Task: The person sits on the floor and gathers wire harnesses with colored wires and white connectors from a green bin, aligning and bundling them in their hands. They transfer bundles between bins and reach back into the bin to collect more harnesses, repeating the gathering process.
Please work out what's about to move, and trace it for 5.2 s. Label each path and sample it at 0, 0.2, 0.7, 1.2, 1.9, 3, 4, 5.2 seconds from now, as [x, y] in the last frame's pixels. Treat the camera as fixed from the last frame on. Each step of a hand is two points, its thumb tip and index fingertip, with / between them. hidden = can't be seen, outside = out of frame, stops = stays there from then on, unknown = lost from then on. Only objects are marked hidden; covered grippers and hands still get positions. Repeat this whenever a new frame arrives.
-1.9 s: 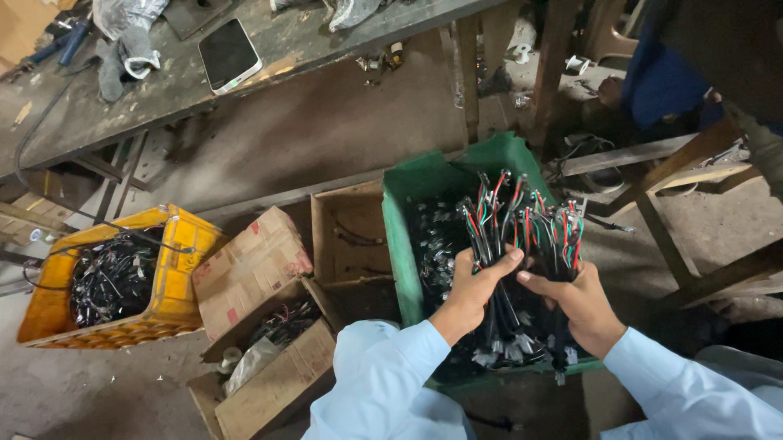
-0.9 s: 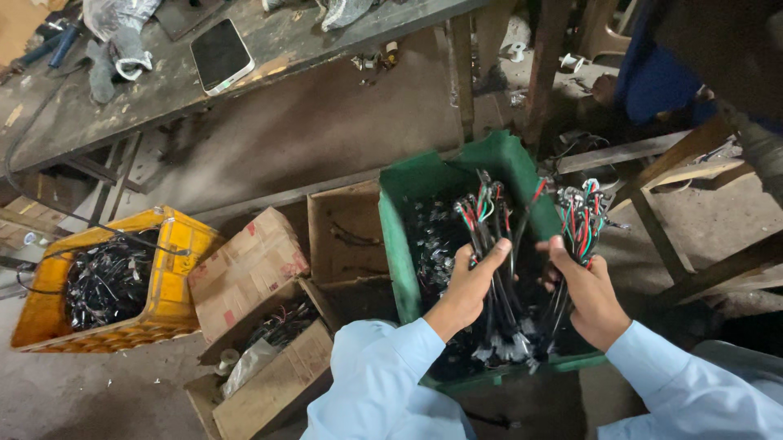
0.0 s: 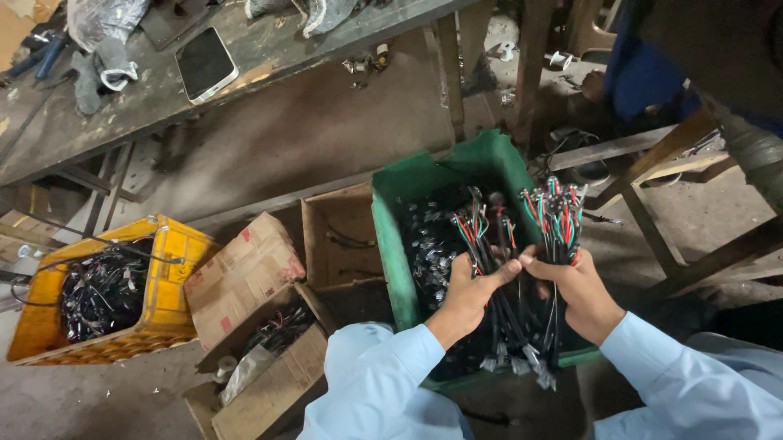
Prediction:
bundle of wire harnesses: [555, 257] [549, 266] [571, 257] [562, 262] [547, 276] [553, 271] [548, 280] [542, 269]
bundle of wire harnesses: [493, 279] [494, 280] [484, 271] [488, 283] [495, 302] [482, 276] [482, 272] [489, 267]
left hand: [515, 266]/[513, 258] [520, 267]/[513, 263] [507, 259]/[508, 260] [495, 252]/[499, 257] [512, 269]/[514, 271] [488, 239]/[491, 248] [507, 254]/[503, 259] [493, 241]/[508, 248]
right hand: [523, 262]/[521, 260] [524, 264]/[520, 259] [552, 241]/[543, 246] [546, 244]/[539, 256] [532, 258]/[522, 264] [527, 254]/[531, 264] [525, 257]/[530, 264] [509, 276]/[512, 267]

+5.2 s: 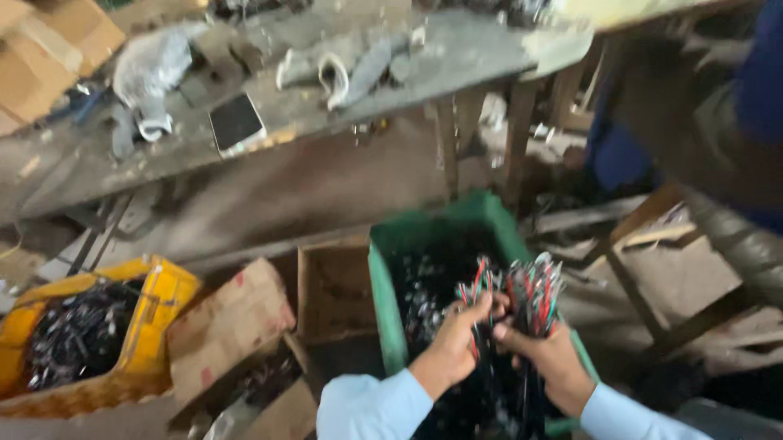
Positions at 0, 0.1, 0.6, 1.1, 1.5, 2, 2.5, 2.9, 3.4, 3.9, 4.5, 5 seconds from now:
bundle of wire harnesses: [532, 328] [531, 325] [544, 331] [536, 342] [548, 343] [557, 352] [535, 358] [533, 388] outside outside outside hidden
bundle of wire harnesses: [481, 324] [485, 319] [485, 329] [490, 343] [478, 330] [483, 352] [494, 373] hidden hidden hidden hidden hidden
left hand: [485, 298]/[499, 305] [494, 299]/[506, 308] [475, 289]/[510, 288] [496, 304]/[523, 301] [481, 296]/[502, 309] [476, 292]/[518, 301] [484, 302]/[532, 318] [497, 314]/[534, 335] [456, 291]/[489, 276] [466, 312]/[466, 290] [464, 328]/[463, 305] [447, 318]/[447, 304]
right hand: [500, 334]/[503, 324] [494, 336]/[493, 320] [519, 316]/[514, 320] [499, 341]/[498, 325] [518, 329]/[516, 318] [523, 352]/[522, 338] [514, 372]/[511, 359] [507, 382]/[505, 368] outside outside outside [625, 337]/[618, 317]

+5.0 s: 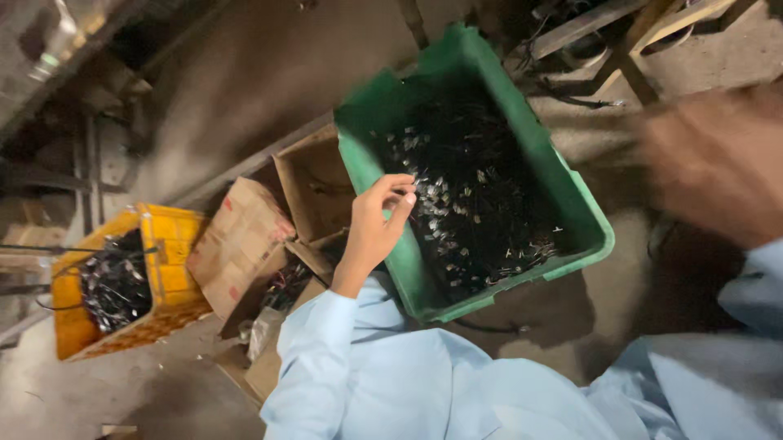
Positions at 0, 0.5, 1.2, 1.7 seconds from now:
left hand: [411, 196]/[410, 179] [382, 250]/[382, 233] [419, 308]/[417, 289] [435, 328]/[433, 313]
right hand: [632, 165]/[623, 141] [485, 198]/[500, 186] [491, 205]/[505, 192] [495, 183]/[498, 179]

